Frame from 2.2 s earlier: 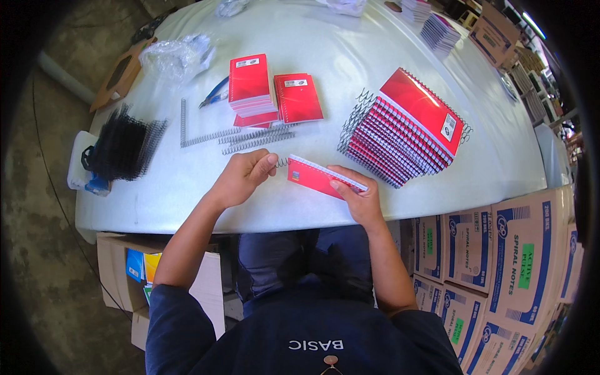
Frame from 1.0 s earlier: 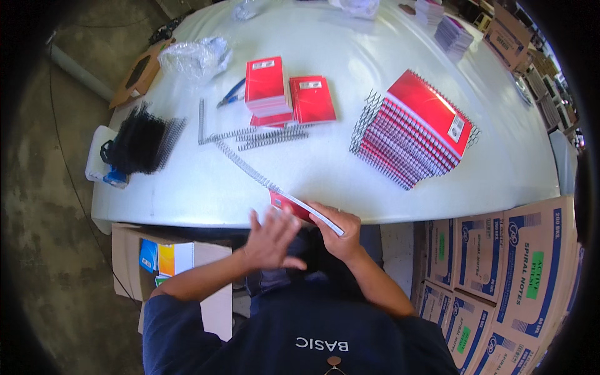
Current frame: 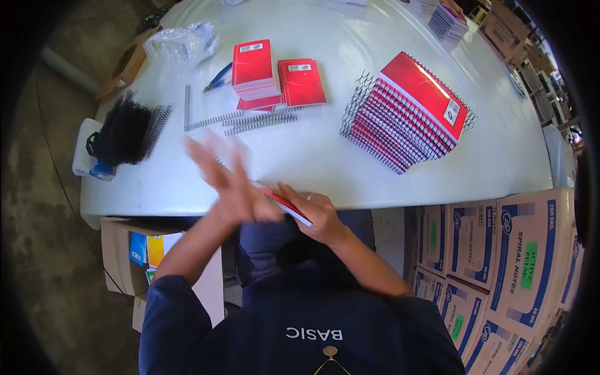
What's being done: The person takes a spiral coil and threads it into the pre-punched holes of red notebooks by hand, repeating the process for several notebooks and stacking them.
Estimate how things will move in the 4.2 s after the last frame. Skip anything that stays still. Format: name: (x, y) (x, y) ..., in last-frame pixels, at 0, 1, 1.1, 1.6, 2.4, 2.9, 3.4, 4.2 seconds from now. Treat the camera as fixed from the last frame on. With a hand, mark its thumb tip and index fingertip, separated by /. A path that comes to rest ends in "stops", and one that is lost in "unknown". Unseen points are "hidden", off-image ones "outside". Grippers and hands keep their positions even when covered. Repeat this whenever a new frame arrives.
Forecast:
red notebook: (288, 206) (292, 184) (292, 186) (325, 186) (432, 93) stops
red notebook: (302, 82) (302, 82) (302, 82) (302, 82) (302, 82) (307, 77) (316, 162) (307, 166)
black spiral coil: (246, 180) (274, 176) (275, 178) (300, 173) (441, 80) stops
left hand: (279, 225)/(248, 170) (314, 202)/(317, 177) (315, 200)/(321, 182) (332, 185)/(334, 168) (381, 54)/(374, 68) (313, 83)/(316, 73) (255, 197)/(230, 170) (259, 138)/(264, 121)
right hand: (293, 205)/(284, 182) (297, 190)/(322, 142) (297, 190)/(321, 142) (321, 185)/(335, 141) (453, 138)/(466, 118) (462, 187)/(483, 167) (334, 170)/(307, 145) (317, 174)/(310, 157)

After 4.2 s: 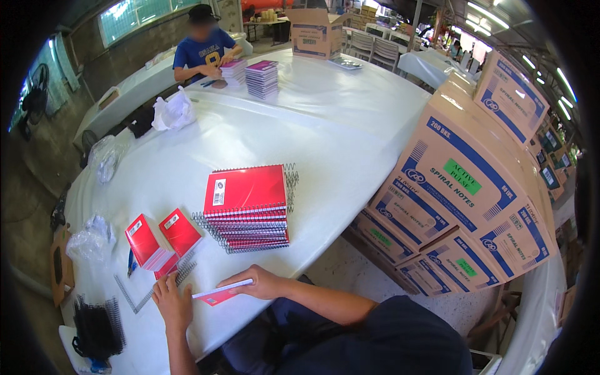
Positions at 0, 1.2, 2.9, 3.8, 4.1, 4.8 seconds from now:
red notebook: (221, 293) (218, 284) (230, 326) (232, 327) (232, 327) (226, 320)
black spiral coil: (178, 278) (180, 279) (184, 333) (181, 333) (183, 335) (197, 321)
left hand: (183, 292)/(177, 278) (168, 285)/(176, 293) (249, 338)/(205, 316) (260, 347)/(213, 323) (230, 329)/(174, 318) (262, 349)/(226, 322)
right hand: (233, 292)/(220, 284) (226, 285)/(217, 275) (233, 321)/(218, 317) (233, 326)/(213, 320) (230, 328)/(214, 322) (231, 322)/(211, 313)

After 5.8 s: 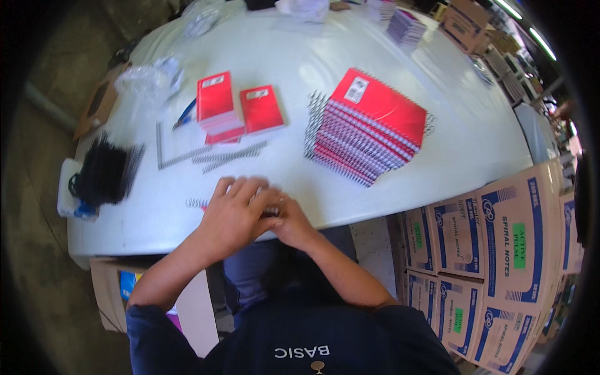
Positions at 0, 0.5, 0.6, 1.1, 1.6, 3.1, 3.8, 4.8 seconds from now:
red notebook: (253, 211) (260, 226) (264, 230) (408, 74) (386, 104) stops
red notebook: (262, 109) (262, 109) (262, 109) (262, 109) hidden (285, 188) (287, 186) (265, 209)
black spiral coil: (234, 207) (240, 214) (244, 220) (413, 56) (400, 89) stops
black spiral coil: (234, 157) (234, 157) (234, 157) (234, 157) (234, 157) (216, 150) (243, 170) (210, 187)
left hand: (273, 219)/(273, 200) (274, 222)/(273, 209) (277, 224)/(277, 205) (395, 95)/(406, 73) (294, 92)/(289, 82) (232, 147)/(226, 142) (237, 166)/(235, 179) (259, 228)/(240, 179)
right hand: (258, 219)/(256, 207) (260, 221)/(260, 218) (265, 223)/(265, 218) (466, 151)/(470, 128) (427, 152)/(426, 141) (294, 193)/(287, 180) (297, 189)/(292, 176) (279, 212)/(272, 197)

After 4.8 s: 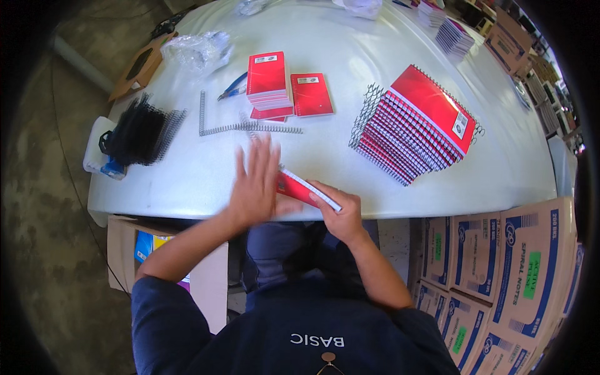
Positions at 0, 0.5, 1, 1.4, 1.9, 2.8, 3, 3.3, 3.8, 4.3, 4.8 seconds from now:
red notebook: (304, 190) (298, 210) (307, 211) (301, 216) (299, 188) (445, 112) (439, 112) (437, 105) stops
black spiral coil: (253, 159) (249, 187) (269, 187) (258, 194) (286, 182) (459, 95) (450, 94) stops
left hand: (294, 208)/(285, 156) (291, 246)/(277, 195) (300, 262)/(297, 216) (302, 235)/(299, 196) (324, 204)/(330, 189) (415, 113)/(425, 83) (392, 71)/(385, 76) (384, 56)/(384, 84) (445, 120)/(440, 92) (394, 125)/(353, 87) (420, 153)/(370, 125)
right hand: (317, 195)/(313, 179) (303, 216)/(292, 199) (305, 211)/(298, 194) (292, 215)/(287, 193) (305, 198)/(313, 173) (449, 155)/(458, 130) (460, 144)/(486, 131) (457, 139)/(476, 131) (519, 124)/(476, 89) (476, 96)/(429, 91) (433, 93)/(404, 96)

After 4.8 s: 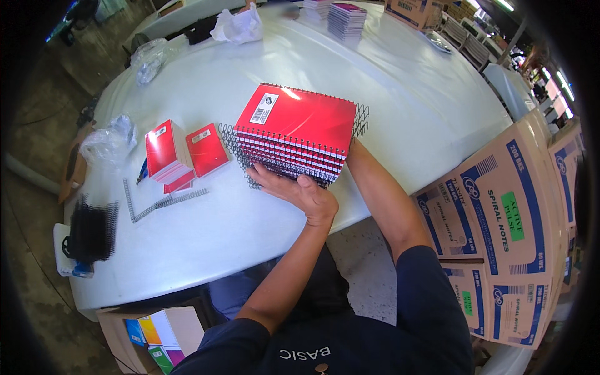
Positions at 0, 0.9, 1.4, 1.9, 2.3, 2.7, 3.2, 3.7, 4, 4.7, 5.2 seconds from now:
red notebook: (207, 149) (200, 148) (185, 253) (237, 228) (233, 220) (239, 218) (243, 215) (240, 219) (241, 220) (228, 264) (231, 262)
black spiral coil: (180, 199) (180, 199) (180, 199) (180, 199) (165, 198) (190, 219) (193, 216) (192, 214) (191, 220) (173, 246) (188, 244)
left hand: (303, 174)/(253, 164) (199, 157)/(196, 154) (164, 268)/(139, 254) (220, 235)/(215, 220) (182, 194)/(181, 187) (186, 216)/(192, 228) (189, 211)/(194, 223) (194, 212)/(192, 213) (208, 230)/(203, 208) (235, 286)/(186, 244) (252, 297)/(222, 260)
right hand: (317, 94)/(294, 110) (387, 202)/(386, 183) (211, 244)/(202, 234) (246, 236)/(239, 222) (246, 222)/(240, 212) (249, 220)/(243, 209) (251, 218)/(245, 205) (249, 221)/(243, 208) (249, 222)/(242, 211) (234, 260)/(220, 250) (236, 264)/(218, 255)

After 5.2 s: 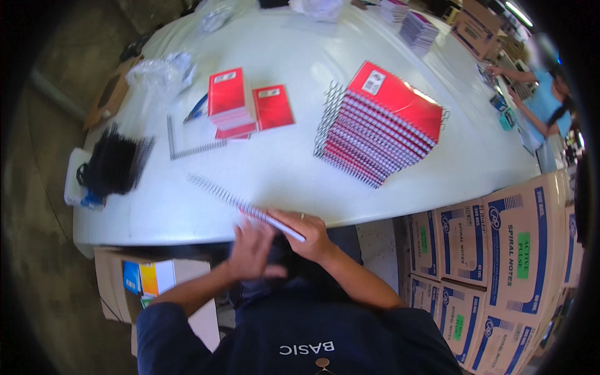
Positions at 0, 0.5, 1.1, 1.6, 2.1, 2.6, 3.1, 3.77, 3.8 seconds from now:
red notebook: (277, 224) (255, 234) (274, 199) (267, 201) (260, 203) (344, 128) (394, 89) (406, 97) (406, 97)
black spiral coil: (228, 197) (224, 216) (251, 191) (250, 197) (250, 201) (382, 108) (409, 79) (419, 84) (419, 84)
left hand: (278, 266)/(261, 221) (276, 272)/(250, 219) (287, 212)/(284, 187) (291, 212)/(292, 198) (289, 208)/(290, 199) (343, 147)/(317, 102) (376, 73)/(356, 53) (301, 101)/(288, 86) (298, 102)/(284, 88)
right hand: (279, 228)/(267, 214) (267, 236)/(253, 220) (276, 212)/(268, 198) (273, 208)/(270, 201) (273, 206)/(270, 204) (381, 176)/(384, 143) (436, 129)/(440, 113) (276, 227)/(286, 192) (273, 228)/(282, 194)

